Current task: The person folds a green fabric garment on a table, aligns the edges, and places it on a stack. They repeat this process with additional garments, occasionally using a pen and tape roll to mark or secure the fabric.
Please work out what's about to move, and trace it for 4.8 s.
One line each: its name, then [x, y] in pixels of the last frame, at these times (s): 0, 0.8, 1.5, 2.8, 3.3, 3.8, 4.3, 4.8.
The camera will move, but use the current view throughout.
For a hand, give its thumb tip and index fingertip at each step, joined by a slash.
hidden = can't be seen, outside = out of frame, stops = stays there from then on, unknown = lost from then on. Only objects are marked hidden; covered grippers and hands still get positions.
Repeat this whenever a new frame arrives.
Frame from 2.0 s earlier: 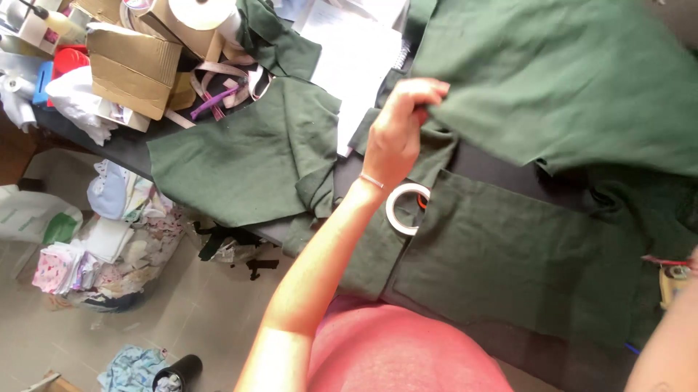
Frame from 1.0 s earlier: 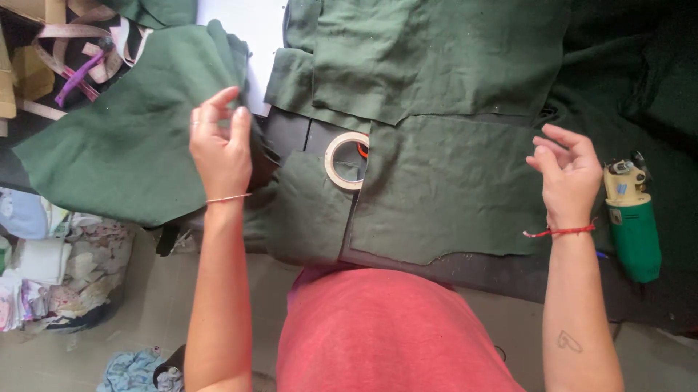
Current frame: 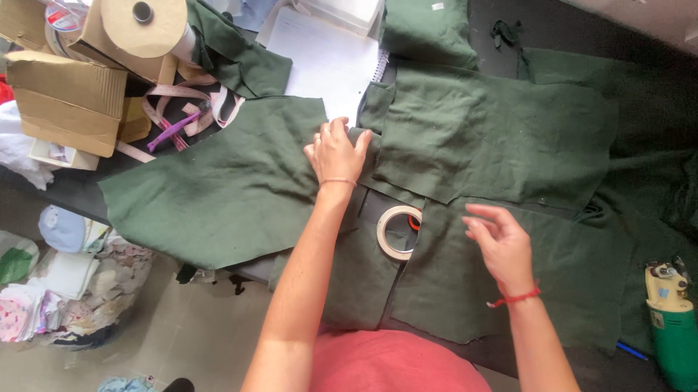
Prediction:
green fabric trouser panel: [496, 136] [547, 115] [549, 129] stops
wrinkled green fabric garment panel: [376, 114] [409, 138] [452, 157] [451, 165] [453, 164] [453, 164] [454, 168] [425, 117]
flat tapered green fabric panel: [218, 183] [218, 183] [218, 183] [218, 183] [234, 190] [232, 187] [229, 194] [60, 181]
left hand: [367, 137]/[347, 124] [374, 161]/[348, 159] [503, 232]/[505, 231] [324, 183]/[307, 171] [329, 219]/[322, 214] [317, 218]/[318, 199] [294, 223]/[277, 178] [324, 211]/[329, 192]
right hand: [470, 221]/[471, 206] [601, 140]/[623, 131] [528, 208]/[529, 202] [530, 212]/[534, 199] [528, 212]/[531, 200] [529, 212]/[532, 198] [529, 213]/[535, 194] [446, 94]/[446, 37]

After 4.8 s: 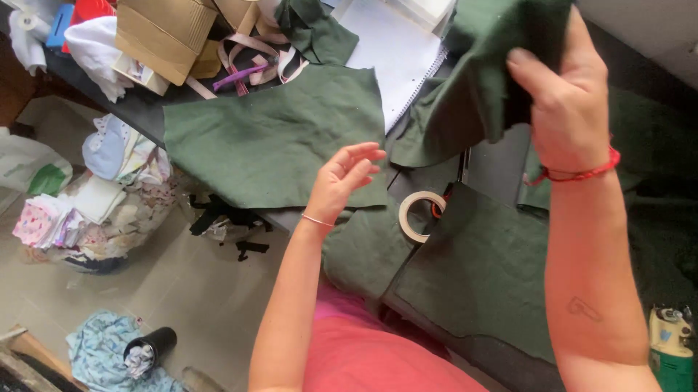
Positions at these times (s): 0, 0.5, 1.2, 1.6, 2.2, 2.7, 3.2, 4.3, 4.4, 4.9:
wrinkled green fabric garment panel: [485, 82] [288, 130] [294, 109] [278, 59] [277, 140] [250, 107] [283, 145] stops
left hand: [365, 165]/[372, 151] [169, 132]/[218, 140] [217, 78]/[229, 70] [189, 11]/outside [184, 174]/[184, 175] [115, 91]/[125, 86] [186, 181]/[186, 183] [191, 184]/[188, 188] [187, 187]/[181, 191] [171, 193]/[181, 191]
right hand: [509, 63]/[522, 12] [324, 141]/[328, 123] [368, 142]/[388, 137] [389, 96]/[408, 98] [359, 179]/[380, 166] [378, 110]/[393, 104] [372, 184]/[386, 177] [369, 177]/[384, 167] [369, 176]/[384, 167] [337, 169]/[344, 150]

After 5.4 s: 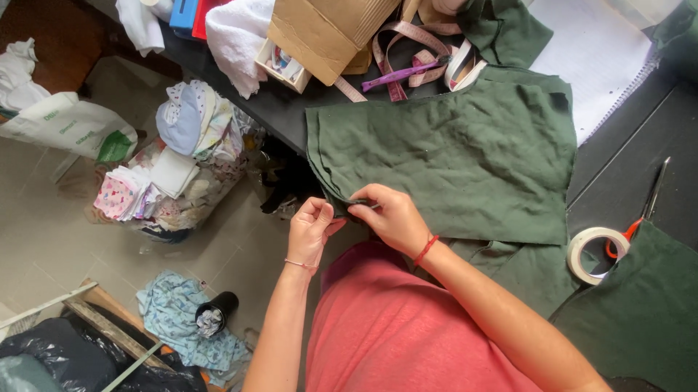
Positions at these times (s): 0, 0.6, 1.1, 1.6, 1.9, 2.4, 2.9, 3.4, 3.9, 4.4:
wrinkled green fabric garment panel: [447, 163] [453, 160] [440, 158] [438, 158] [441, 158] [440, 158] [442, 156] [432, 154] [435, 156] [441, 151]
small green fabric pocket piece: [529, 278] [529, 278] [529, 278] [546, 275] [544, 282] [544, 276] [620, 312] [553, 177] [475, 169] [459, 166]
left hand: [328, 204]/[329, 208] [338, 191]/[339, 184] [348, 186]/[338, 170] [351, 185]/[345, 167] [354, 184]/[347, 167] [352, 187]/[344, 170] [354, 186]/[346, 179] [350, 189]/[342, 192] [366, 180]/[359, 173] [360, 183]/[356, 176]
right hand: [352, 209]/[350, 200] [370, 201]/[364, 190] [488, 281]/[489, 272] [504, 305]/[507, 284] [526, 300]/[533, 284] [507, 308]/[511, 288] [653, 330]/[664, 306] [522, 229]/[541, 192] [491, 229]/[483, 219] [506, 190]/[518, 172]

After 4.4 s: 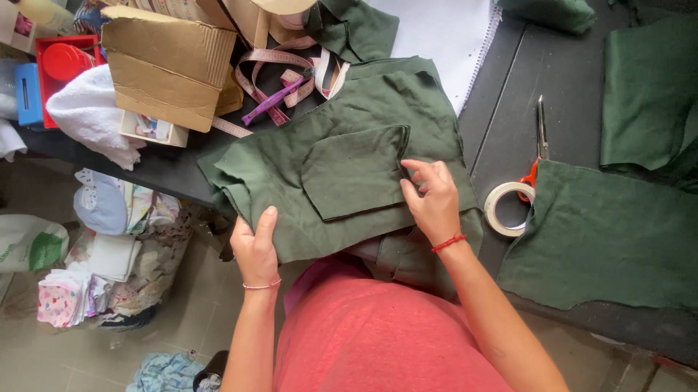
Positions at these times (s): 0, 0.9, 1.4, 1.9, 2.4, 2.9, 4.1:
wrinkled green fabric garment panel: [344, 158] [380, 155] [401, 155] stops
roll of masking tape: [510, 209] [510, 209] [523, 208] [559, 264] [646, 327] [610, 323] [568, 283]
blue pen with white cap: outside outside outside outside outside outside [696, 360]
left hand: [269, 218]/[265, 212] [369, 178]/[342, 169] [520, 228]/[538, 225] [591, 291]/[573, 293] [669, 350]/[643, 349] [637, 347]/[609, 342] [599, 301]/[575, 299]
right hand: [405, 179]/[408, 160] [472, 169]/[494, 132] outside outside outside [691, 309]/outside [620, 294]/[618, 290]

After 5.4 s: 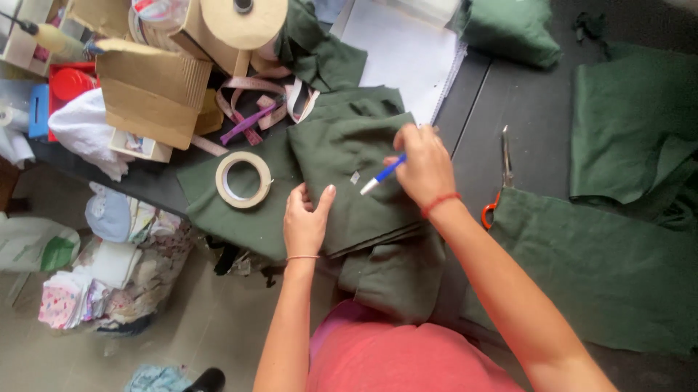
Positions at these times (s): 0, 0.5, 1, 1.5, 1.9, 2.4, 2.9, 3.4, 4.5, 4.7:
green fabric trouser panel: [627, 131] [627, 131] [627, 131] [627, 131] [635, 131] [656, 135] outside outside outside outside
wrinkled green fabric garment panel: [358, 180] [506, 210] outside outside stops
blue pen with white cap: [384, 174] [567, 324] [575, 347] outside outside outside stops
small masking tape label: [354, 177] [538, 211] outside outside stops
left hand: [334, 190]/[311, 186] [561, 232]/[540, 206] outside outside [637, 199]/[642, 175] [660, 129]/[642, 108] outside [630, 278]/[631, 279] [691, 341]/outside [622, 310]/[622, 316]
right hand: [388, 165]/[404, 150] [574, 321]/[580, 322] [622, 379]/[630, 391] outside outside outside outside outside outside outside

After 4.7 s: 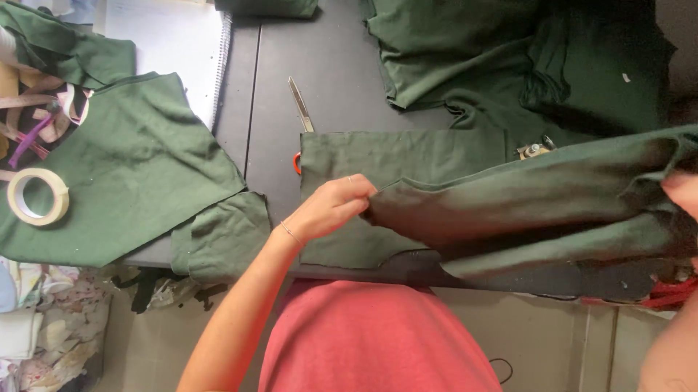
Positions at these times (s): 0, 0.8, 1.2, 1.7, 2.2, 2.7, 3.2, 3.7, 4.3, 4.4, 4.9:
green fabric trouser panel: [534, 207] [398, 183] [392, 184] [401, 186] [563, 204] [545, 178] [470, 145] [484, 127] [401, 177] [404, 176] [415, 184]
left hand: [357, 201]/[360, 207] [321, 244]/[330, 245] [327, 247]/[329, 247] [333, 240]/[335, 237] [519, 146]/[522, 160] [407, 128]/[409, 143] [401, 92]/[408, 105] [325, 125]/[324, 136] [313, 240]/[325, 243] [312, 242]/[326, 246] [319, 253]/[331, 255]
right hand: [647, 171]/[655, 151] [499, 226]/[485, 233] [475, 213]/[496, 204] [473, 202]/[496, 196] [431, 209]/[474, 163] [521, 198]/[560, 197] [514, 212]/[528, 213] unknown

